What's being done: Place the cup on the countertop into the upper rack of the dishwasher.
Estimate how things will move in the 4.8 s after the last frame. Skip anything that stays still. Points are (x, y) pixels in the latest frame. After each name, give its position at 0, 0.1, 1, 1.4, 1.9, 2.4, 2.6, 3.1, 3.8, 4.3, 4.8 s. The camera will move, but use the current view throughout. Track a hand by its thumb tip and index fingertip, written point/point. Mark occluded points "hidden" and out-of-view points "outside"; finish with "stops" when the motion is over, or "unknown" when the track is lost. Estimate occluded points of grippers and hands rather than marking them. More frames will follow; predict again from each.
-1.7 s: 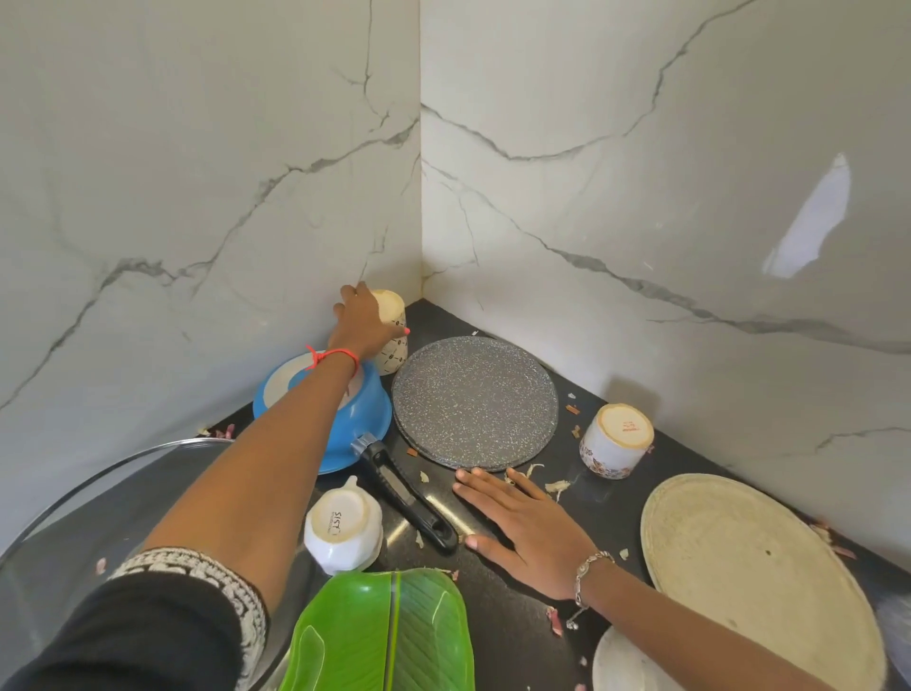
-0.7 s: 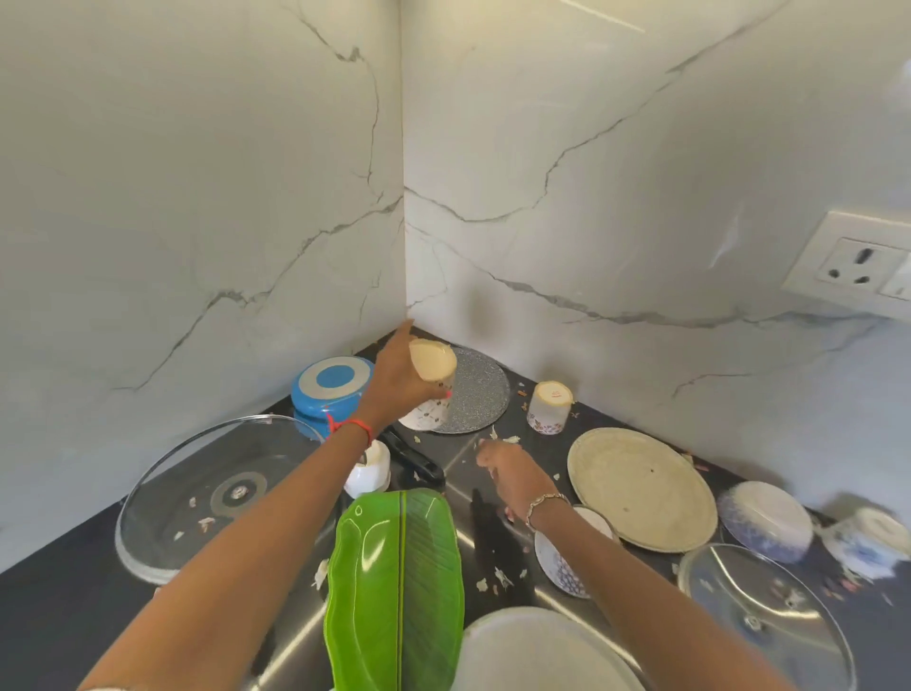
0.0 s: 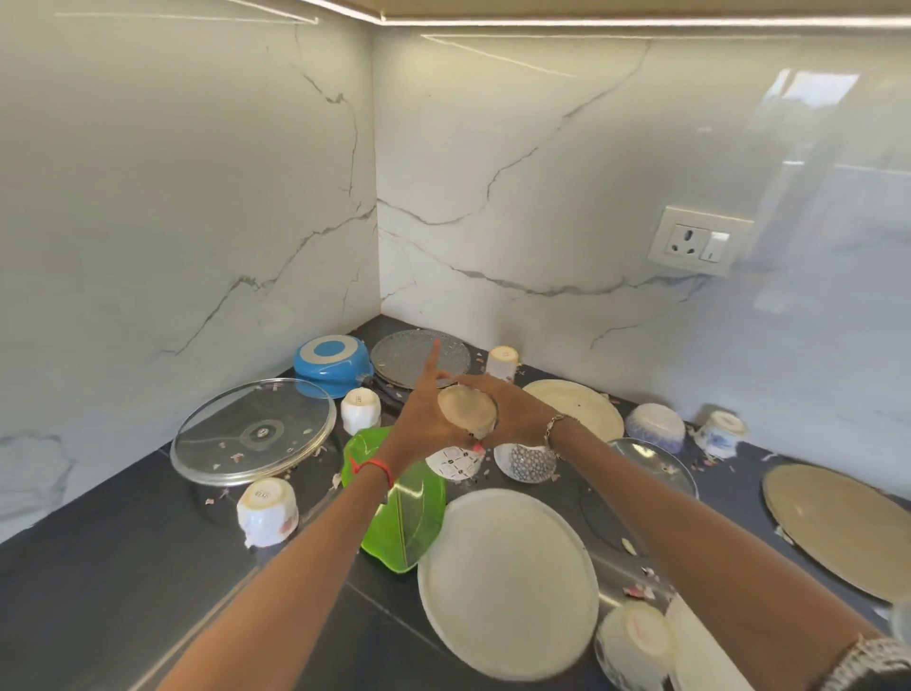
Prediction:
cream mug with dark dotted pattern: (461, 432) (480, 460) outside hidden hidden hidden hidden hidden outside outside outside
left hand: (487, 456)/(438, 344) (509, 486)/(449, 351) outside unknown
right hand: (475, 449)/(457, 379) (494, 481)/(465, 400) outside unknown

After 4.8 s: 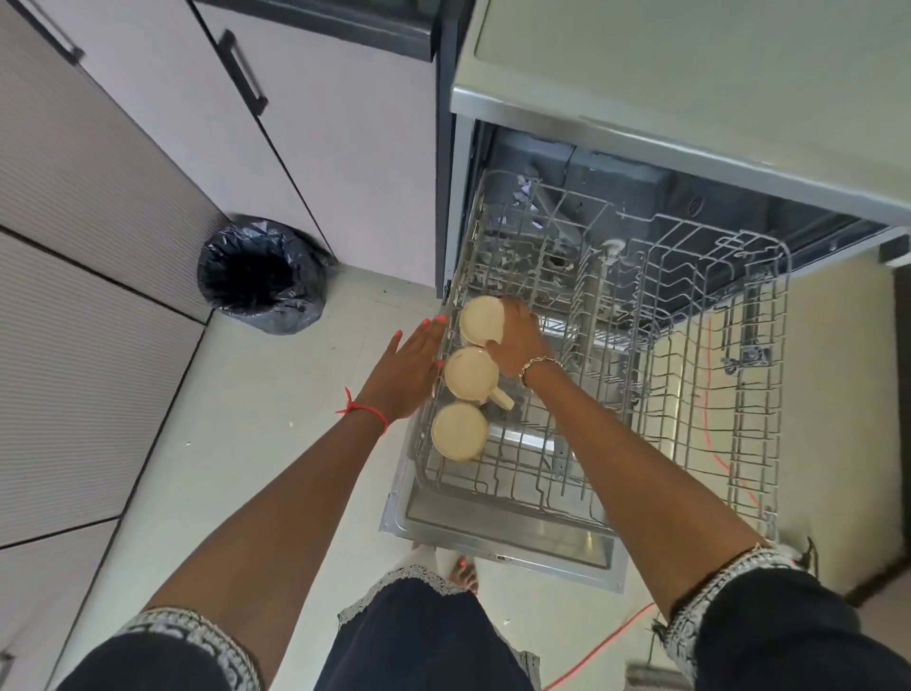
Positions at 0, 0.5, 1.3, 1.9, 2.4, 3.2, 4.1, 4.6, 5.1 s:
small white faceted teacup: outside outside outside outside outside outside (312, 384) (405, 486) (571, 477)
left hand: (436, 357)/(441, 315) (381, 425)/(369, 366) (79, 267)/(70, 200) (163, 63)/outside outside outside (198, 430)/(203, 330) (317, 508)/(327, 405) (497, 519)/(476, 431)
right hand: (489, 342)/(503, 300) (462, 401)/(470, 366) (189, 234)/(224, 203) outside outside outside (302, 409)/(322, 328) (389, 515)/(419, 433) (556, 499)/(575, 429)

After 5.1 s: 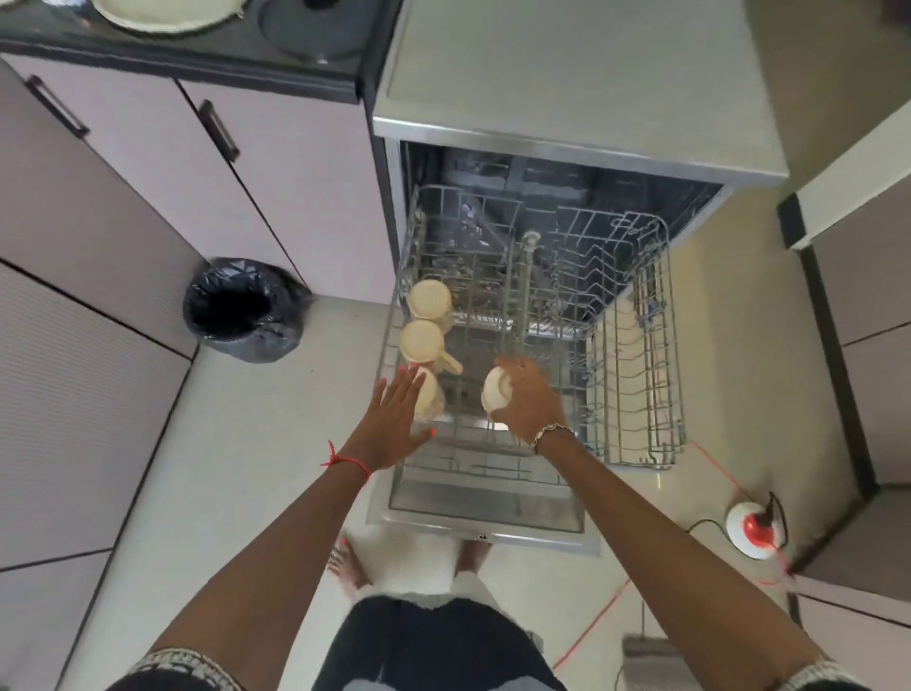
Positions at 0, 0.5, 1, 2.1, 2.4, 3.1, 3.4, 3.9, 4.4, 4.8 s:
small white faceted teacup: (497, 392) (516, 403) (474, 399) (473, 402) stops
left hand: (438, 427)/(421, 371) (420, 425)/(404, 370) (412, 417)/(397, 362) (410, 422)/(396, 367) (372, 403)/(349, 356) (54, 305)/(4, 241) outside outside outside outside
right hand: (489, 414)/(498, 358) (508, 424)/(518, 375) (465, 416)/(475, 374) (468, 420)/(479, 367) (443, 368)/(440, 335) (149, 280)/(163, 261) (60, 197)/(77, 185) outside outside outside

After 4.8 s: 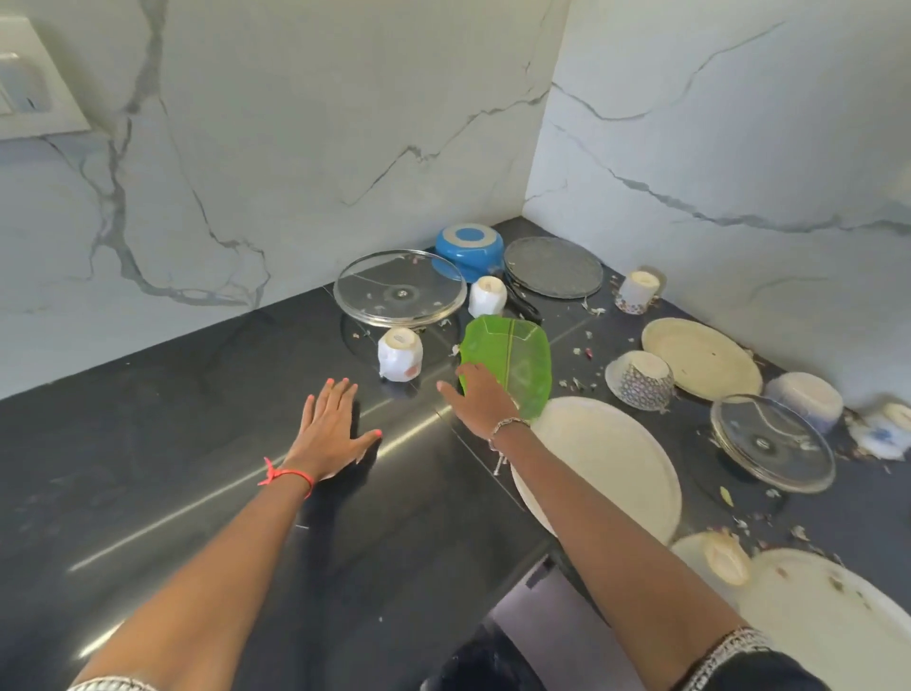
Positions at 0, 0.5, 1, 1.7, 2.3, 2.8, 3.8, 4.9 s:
small white faceted teacup: (400, 355) (393, 352) (430, 374) (589, 602) outside outside hidden outside
left hand: (378, 427)/(351, 381) (375, 408)/(345, 368) (380, 410)/(348, 370) (498, 574)/(467, 493) outside outside unknown
right hand: (442, 384)/(458, 376) (371, 344)/(417, 332) (408, 363)/(443, 347) (554, 584)/(577, 527) outside outside unknown

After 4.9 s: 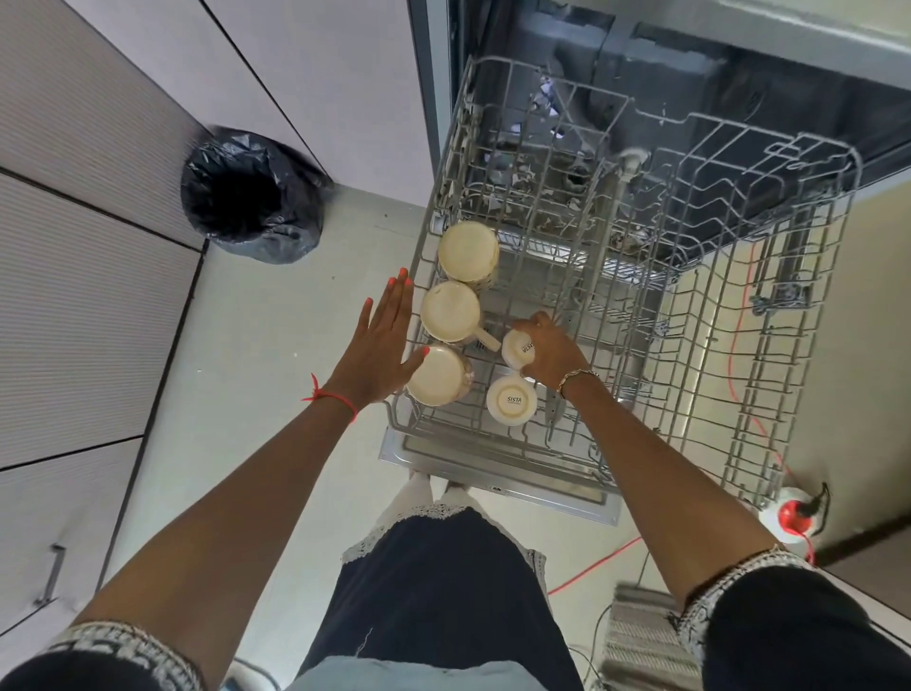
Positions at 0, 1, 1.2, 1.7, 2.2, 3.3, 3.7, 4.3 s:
white cup with floral band: outside outside outside outside outside outside outside (6, 93)
left hand: (428, 344)/(407, 281) (424, 349)/(400, 278) (389, 335)/(357, 256) (141, 255)/(95, 157) outside outside outside outside
right hand: (523, 375)/(512, 324) (523, 358)/(520, 301) (481, 305)/(486, 259) (218, 199)/(231, 155) outside outside outside outside

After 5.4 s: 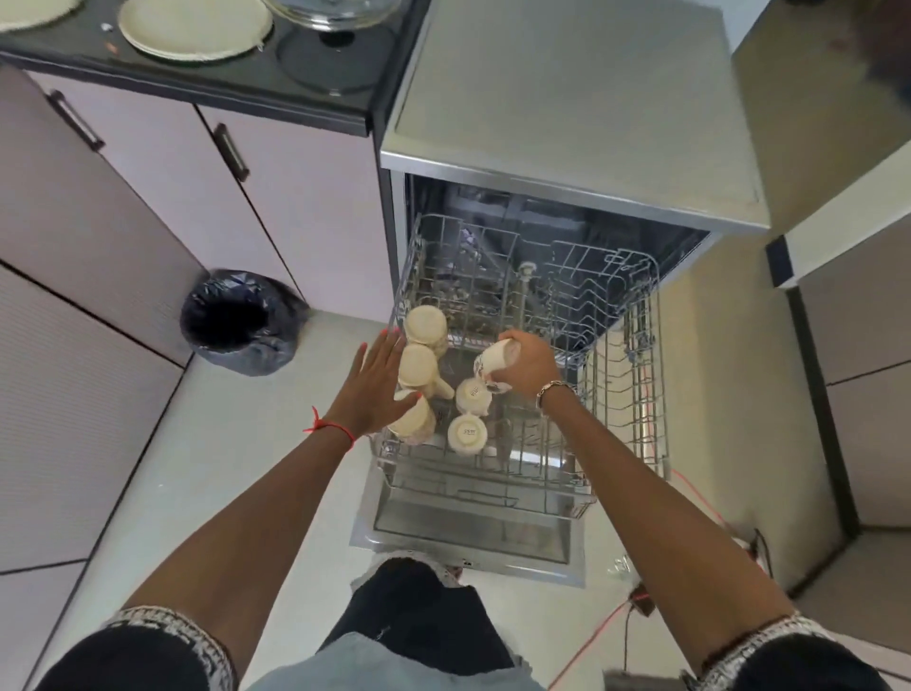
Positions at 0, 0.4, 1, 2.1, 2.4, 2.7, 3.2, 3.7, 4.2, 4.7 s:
white cup with floral band: (495, 362) (485, 346) (472, 356) hidden hidden hidden hidden hidden hidden hidden
left hand: (422, 392)/(400, 338) (413, 366)/(395, 322) (405, 369)/(396, 325) (354, 359)/(335, 309) (264, 321)/(242, 270) (151, 264)/(135, 216) (34, 136)/(18, 91) outside outside outside
right hand: (489, 379)/(497, 343) (481, 359)/(491, 329) (464, 365)/(478, 345) (417, 319)/(427, 297) (316, 285)/(325, 278) (230, 221)/(248, 216) (118, 79)/(140, 95) outside outside outside

